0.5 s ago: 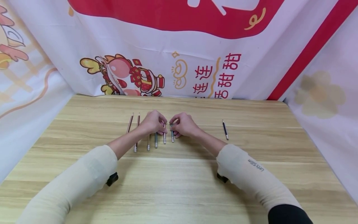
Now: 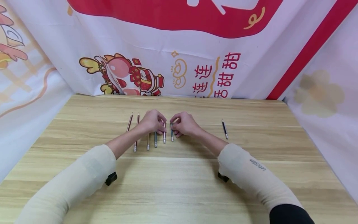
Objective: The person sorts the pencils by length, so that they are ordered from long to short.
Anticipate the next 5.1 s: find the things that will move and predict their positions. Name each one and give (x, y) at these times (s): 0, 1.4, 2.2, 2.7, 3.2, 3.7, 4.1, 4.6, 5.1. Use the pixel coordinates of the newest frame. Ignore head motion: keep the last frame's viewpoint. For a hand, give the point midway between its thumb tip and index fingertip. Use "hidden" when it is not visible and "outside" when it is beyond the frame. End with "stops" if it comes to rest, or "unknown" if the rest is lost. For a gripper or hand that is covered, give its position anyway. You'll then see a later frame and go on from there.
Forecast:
left hand: (164, 125) (172, 128) (174, 127) stops
right hand: (168, 126) (201, 119) (214, 119) (220, 120) (219, 123) (219, 124) (219, 124) (216, 122) (214, 120)

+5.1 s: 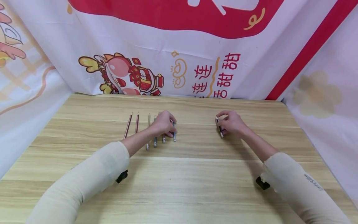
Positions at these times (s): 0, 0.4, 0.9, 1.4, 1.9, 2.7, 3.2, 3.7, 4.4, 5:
short dark navy pencil: (219, 127) (217, 126) (214, 125) (210, 126) (204, 126) (197, 128) (192, 129) (186, 130) (181, 130) (182, 131)
right hand: (214, 120) (212, 120) (209, 119) (205, 120) (199, 120) (191, 122) (187, 123) (182, 124) (176, 124) (176, 125)

